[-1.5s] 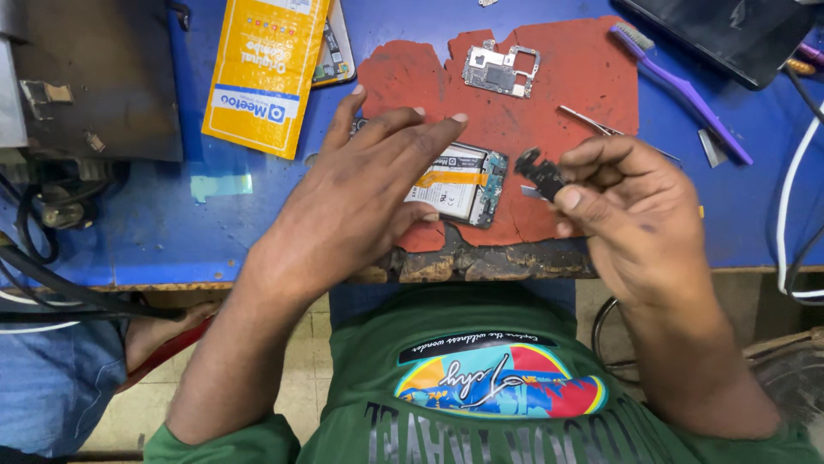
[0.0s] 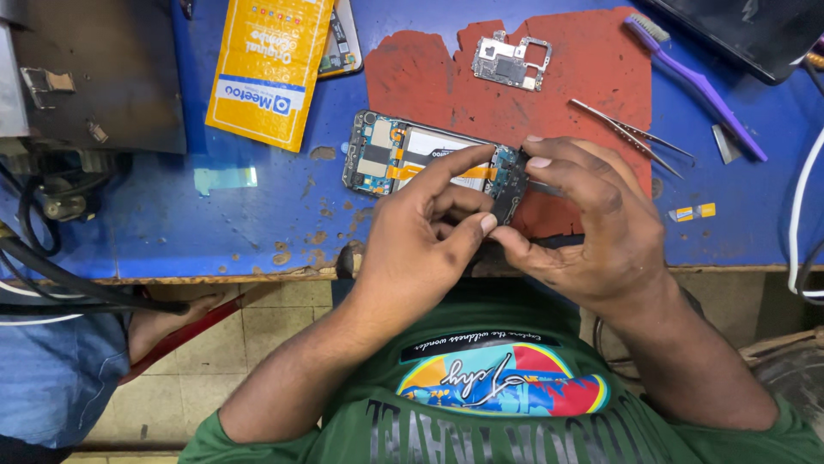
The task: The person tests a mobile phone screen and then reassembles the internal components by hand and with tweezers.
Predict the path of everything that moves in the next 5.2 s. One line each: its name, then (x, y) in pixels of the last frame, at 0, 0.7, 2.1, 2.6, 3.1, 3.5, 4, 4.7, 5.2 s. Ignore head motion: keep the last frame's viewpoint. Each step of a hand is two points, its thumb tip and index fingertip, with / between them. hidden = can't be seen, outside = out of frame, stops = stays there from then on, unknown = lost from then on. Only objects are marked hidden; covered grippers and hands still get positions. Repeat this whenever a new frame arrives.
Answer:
black plastic speaker cover: (510, 191) (506, 192) (505, 199) (510, 190) (506, 194) (508, 192) (526, 192) stops
left hand: (490, 221)/(489, 151) (466, 207)/(470, 136) (449, 239)/(466, 204) (475, 266)/(489, 236) (467, 261)/(492, 228) (462, 212)/(495, 167) (502, 215)/(582, 118) (501, 219)/(601, 99) (496, 228)/(596, 106)
right hand: (488, 226)/(542, 163) (490, 225)/(551, 155) (506, 239)/(518, 198) (524, 245)/(515, 211) (532, 266)/(513, 230) (546, 271)/(505, 242) (534, 273)/(514, 232) outside (816, 89)/outside

